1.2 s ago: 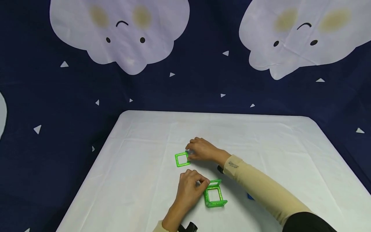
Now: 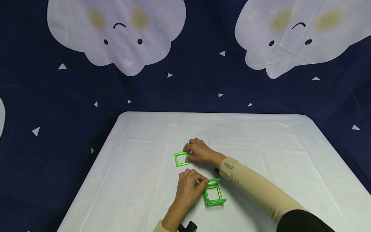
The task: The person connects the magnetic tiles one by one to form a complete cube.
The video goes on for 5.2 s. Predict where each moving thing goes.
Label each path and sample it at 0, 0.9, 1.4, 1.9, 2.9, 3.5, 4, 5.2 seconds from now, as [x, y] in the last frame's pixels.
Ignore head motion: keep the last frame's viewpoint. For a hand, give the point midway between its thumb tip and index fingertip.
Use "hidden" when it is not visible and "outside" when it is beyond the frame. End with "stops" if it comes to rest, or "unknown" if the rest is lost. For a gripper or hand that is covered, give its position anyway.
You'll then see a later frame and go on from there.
green square magnetic tile: [182, 159] [185, 159] [196, 155] [212, 153] [230, 179] [227, 188] stops
right hand: [185, 157] [188, 154] [201, 153] [218, 154] [237, 184] [233, 193] [229, 194] [241, 188]

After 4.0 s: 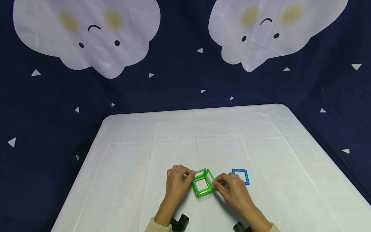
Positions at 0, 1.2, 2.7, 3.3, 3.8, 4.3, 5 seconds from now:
right hand: [215, 184] [225, 177] [245, 176] [244, 177] [245, 178] [245, 178] [241, 175]

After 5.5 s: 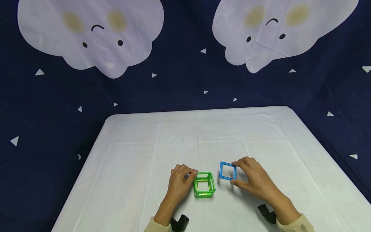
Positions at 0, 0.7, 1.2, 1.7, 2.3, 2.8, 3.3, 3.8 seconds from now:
blue square magnetic tile: [228, 171] [217, 172] [214, 173] [208, 176] [205, 180] stops
left hand: [198, 173] [197, 174] [201, 182] stops
right hand: [233, 174] [222, 174] [218, 175] [212, 178] [209, 182] stops

